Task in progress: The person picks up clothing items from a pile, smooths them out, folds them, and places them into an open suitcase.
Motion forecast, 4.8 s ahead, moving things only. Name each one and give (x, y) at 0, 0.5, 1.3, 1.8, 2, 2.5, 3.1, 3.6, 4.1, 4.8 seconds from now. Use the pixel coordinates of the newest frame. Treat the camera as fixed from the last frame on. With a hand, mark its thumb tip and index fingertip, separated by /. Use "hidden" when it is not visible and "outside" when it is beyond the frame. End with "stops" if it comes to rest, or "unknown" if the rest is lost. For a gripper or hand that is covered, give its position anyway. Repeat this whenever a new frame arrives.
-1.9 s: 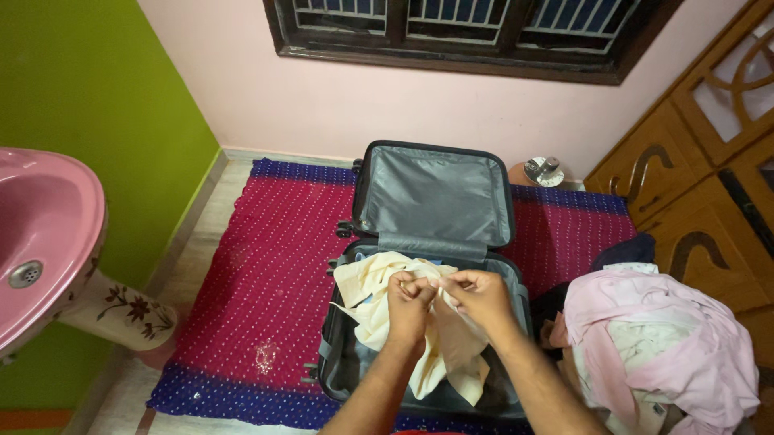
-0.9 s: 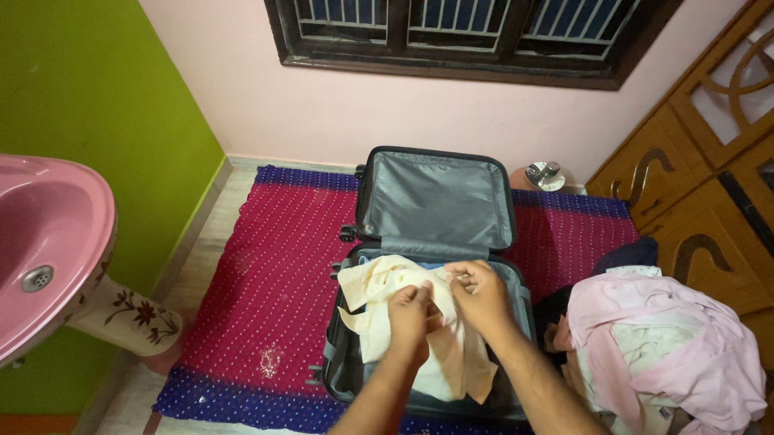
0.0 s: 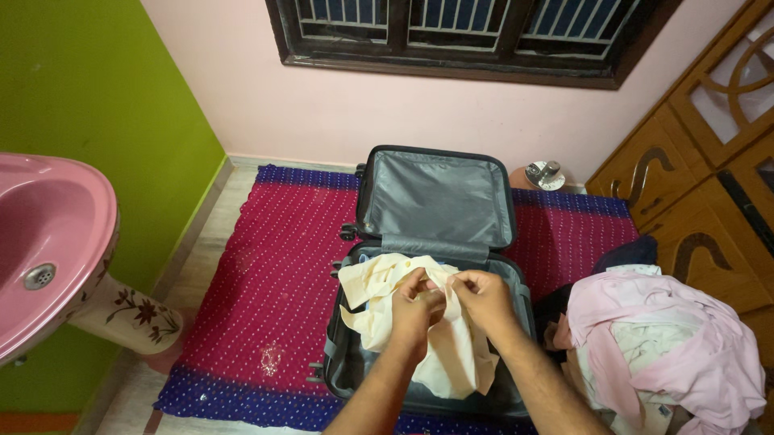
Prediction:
left hand: (444, 288)/(436, 270) (438, 300)/(430, 277) (443, 293)/(437, 276) (446, 296)/(439, 282) (447, 296)/(435, 284) (445, 291)/(436, 281) (443, 283)/(432, 273) (440, 282)/(427, 277) (447, 280)/(440, 281) (434, 279)/(421, 280)
right hand: (452, 281)/(448, 283) (461, 281)/(461, 281) (463, 291)/(464, 282) (472, 277)/(467, 282) (448, 295)/(447, 290) (454, 288)/(453, 276) (454, 282)/(459, 257) (456, 284)/(453, 261) (449, 291)/(448, 267) (446, 279)/(451, 265)

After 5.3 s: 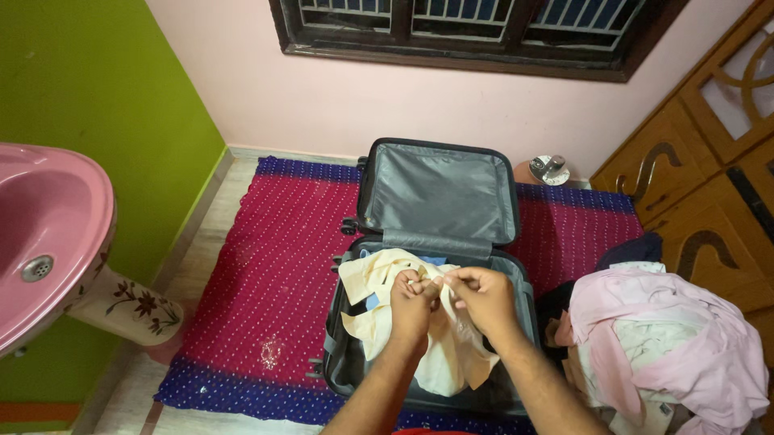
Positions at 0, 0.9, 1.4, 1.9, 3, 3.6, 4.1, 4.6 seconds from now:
left hand: (439, 280)/(419, 280) (454, 281)/(430, 274) (442, 284)/(443, 274) (424, 277)/(424, 270) (446, 298)/(443, 279) (443, 289)/(447, 286) (439, 287)/(439, 290) (446, 293)/(444, 292)
right hand: (448, 278)/(447, 277) (468, 271)/(454, 270) (445, 286)/(436, 266) (456, 284)/(451, 280) (455, 291)/(452, 269) (464, 287)/(448, 270) (460, 292)/(459, 282) (456, 293)/(462, 262)

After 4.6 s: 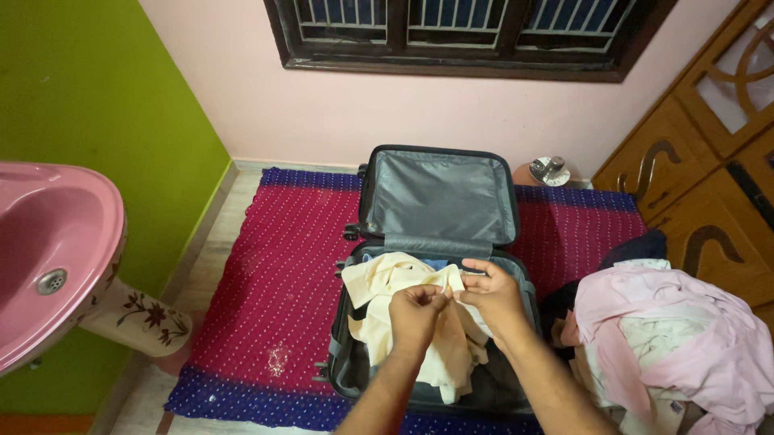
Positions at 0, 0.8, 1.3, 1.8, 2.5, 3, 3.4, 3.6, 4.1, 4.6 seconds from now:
right hand: (458, 292)/(464, 262) (460, 289)/(472, 266) (456, 296)/(457, 266) (449, 298)/(451, 266) (452, 292)/(452, 273) (457, 285)/(452, 287) (458, 287)/(451, 291) (452, 290)/(449, 288) (457, 282)/(449, 281) (452, 284)/(445, 281)

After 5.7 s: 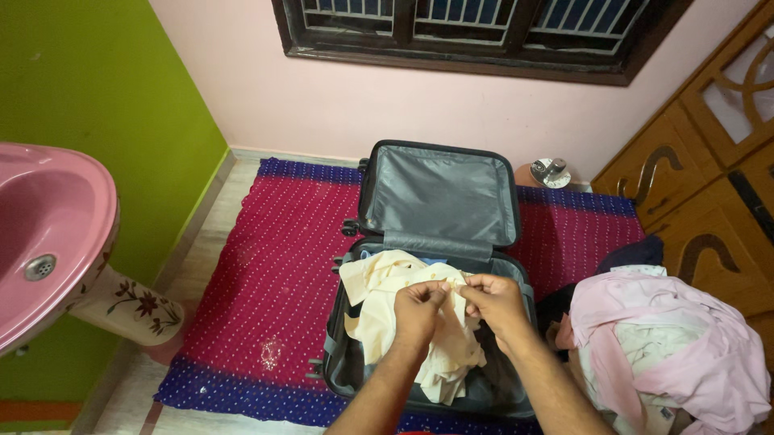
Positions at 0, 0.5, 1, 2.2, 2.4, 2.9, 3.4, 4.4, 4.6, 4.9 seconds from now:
left hand: (446, 285)/(451, 289) (443, 284)/(448, 285) (442, 294)/(450, 295) (439, 290)/(445, 296) (440, 290)/(447, 293) (441, 286)/(447, 291) (462, 320)/(446, 307) (455, 302)/(445, 284) (456, 297)/(439, 284) (455, 305)/(441, 298)
right hand: (460, 289)/(457, 286) (455, 288)/(452, 282) (452, 293)/(455, 291) (447, 291)/(450, 284) (452, 287)/(446, 283) (449, 287)/(449, 280) (466, 267)/(463, 263) (458, 285)/(449, 286) (458, 284)/(448, 284) (452, 293)/(446, 290)

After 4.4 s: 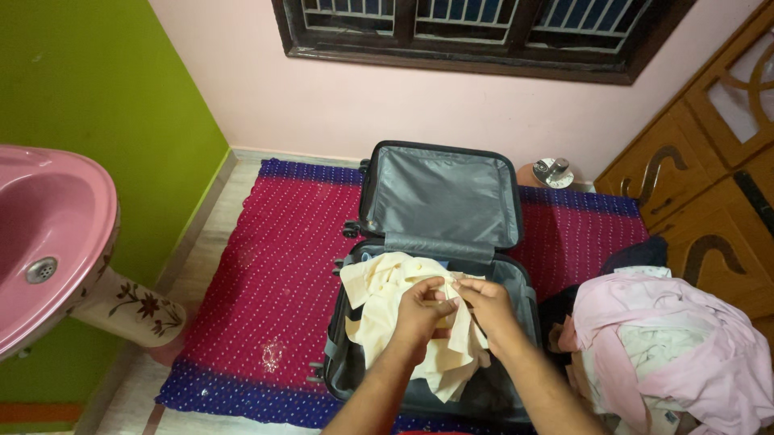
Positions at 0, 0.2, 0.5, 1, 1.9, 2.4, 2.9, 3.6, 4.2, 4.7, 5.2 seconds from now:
left hand: (455, 305)/(445, 287) (456, 300)/(440, 287) (455, 308)/(441, 301) (440, 289)/(443, 292) (442, 301)/(448, 289) (441, 293)/(447, 306) (446, 299)/(445, 300) (448, 299)/(447, 299) (445, 298)/(449, 300) (443, 297)/(443, 315) (446, 300)/(447, 319)
right hand: (458, 288)/(450, 289) (458, 287)/(449, 287) (452, 296)/(447, 293) (448, 304)/(447, 298) (446, 297)/(447, 288) (458, 291)/(454, 284) (463, 293)/(458, 289) (453, 296)/(464, 280) (454, 295)/(467, 281) (455, 296)/(461, 281) (451, 304)/(459, 285)

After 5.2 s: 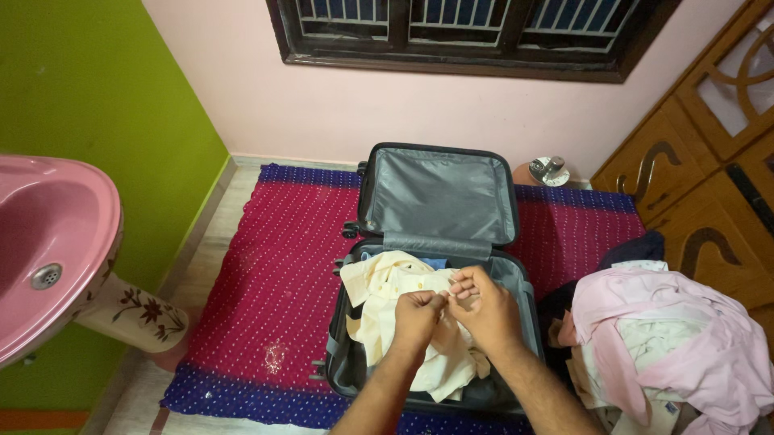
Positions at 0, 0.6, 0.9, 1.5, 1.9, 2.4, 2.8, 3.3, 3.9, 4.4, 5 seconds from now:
cream button-up shirt: (445, 334) (442, 334) (443, 332) (444, 332) (444, 330) (445, 330) (445, 333) (446, 337) (433, 326) (432, 320) (445, 326)
left hand: (444, 296)/(445, 314) (443, 291)/(446, 300) (441, 291)/(439, 304) (441, 290)/(442, 304) (438, 290)/(441, 304) (444, 293)/(448, 298) (437, 283)/(447, 287) (432, 292)/(439, 288) (399, 283)/(395, 271) (418, 298)/(421, 268) (431, 289)/(437, 284)
right hand: (449, 299)/(456, 281) (450, 301)/(449, 283) (449, 297)/(447, 282) (451, 294)/(452, 277) (452, 292)/(462, 280) (458, 288)/(458, 281) (454, 287)/(446, 282) (455, 283)/(454, 285) (455, 316)/(468, 326) (459, 305)/(456, 296) (450, 281)/(453, 281)

